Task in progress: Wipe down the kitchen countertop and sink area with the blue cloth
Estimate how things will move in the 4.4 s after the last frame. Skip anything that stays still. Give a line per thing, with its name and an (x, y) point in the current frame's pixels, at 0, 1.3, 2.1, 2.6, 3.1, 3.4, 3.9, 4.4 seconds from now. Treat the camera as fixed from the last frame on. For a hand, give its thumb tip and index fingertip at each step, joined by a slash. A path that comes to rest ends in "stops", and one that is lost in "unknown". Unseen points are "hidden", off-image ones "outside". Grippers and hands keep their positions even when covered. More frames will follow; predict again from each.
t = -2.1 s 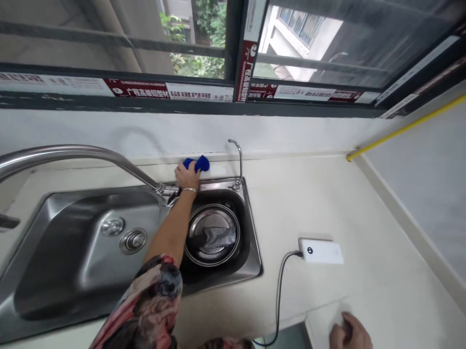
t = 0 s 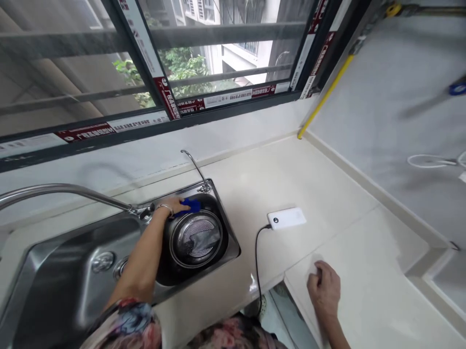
blue cloth: (191, 206) (213, 170) (239, 158) (237, 162) (236, 158) (236, 156) (380, 254) hidden
left hand: (191, 209)/(187, 205) (219, 170)/(215, 168) (241, 162)/(234, 157) (237, 165)/(233, 160) unknown
right hand: (316, 274)/(315, 263) (315, 274)/(315, 264) (315, 277)/(315, 266) (315, 274)/(316, 265) (315, 271)/(313, 260) (316, 270)/(313, 257) (343, 308)/(341, 296) outside

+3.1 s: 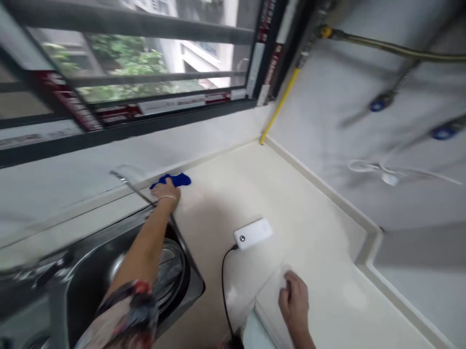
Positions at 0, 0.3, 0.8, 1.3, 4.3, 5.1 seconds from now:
blue cloth: (198, 174) (196, 172) (343, 265) hidden hidden outside
right hand: (289, 290)/(286, 278) (290, 289)/(286, 275) (318, 329)/(315, 314) outside unknown

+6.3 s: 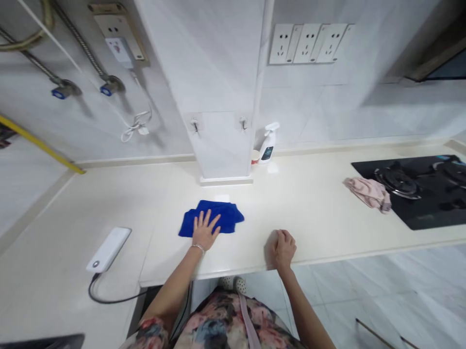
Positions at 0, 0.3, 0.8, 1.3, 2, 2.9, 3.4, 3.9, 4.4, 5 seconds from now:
blue cloth: (212, 217) (172, 223) (175, 205) (182, 174) (182, 172) (190, 211) (185, 179) (150, 176) (182, 182) (207, 214)
left hand: (218, 227)/(218, 215) (185, 222)/(179, 215) (194, 202)/(188, 194) (198, 174)/(199, 167) (196, 174)/(199, 169) (197, 212)/(192, 199) (193, 178)/(190, 171) (160, 173)/(155, 170) (187, 181)/(186, 175) (211, 218)/(213, 209)

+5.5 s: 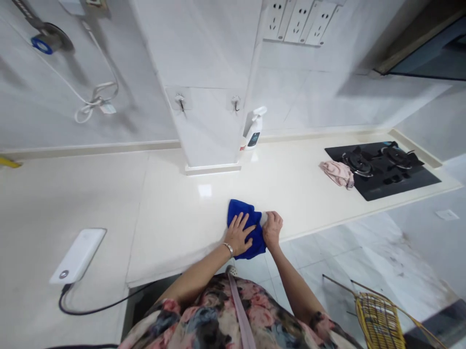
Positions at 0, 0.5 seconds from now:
blue cloth: (246, 228) (207, 206)
left hand: (252, 240)/(256, 226) (210, 209)/(210, 199)

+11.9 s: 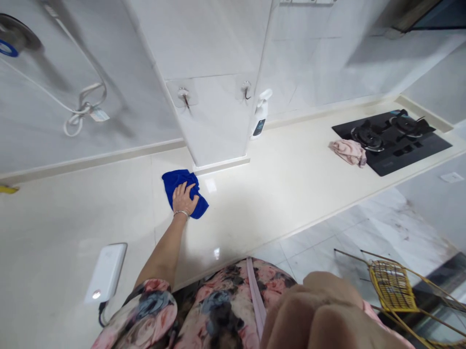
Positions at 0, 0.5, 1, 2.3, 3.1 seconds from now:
blue cloth: (184, 191) (185, 192) (163, 193) (167, 168) (193, 201)
left hand: (195, 194)/(193, 185) (195, 195)/(193, 185) (175, 192)/(171, 183) (178, 169)/(174, 161) (203, 205)/(202, 193)

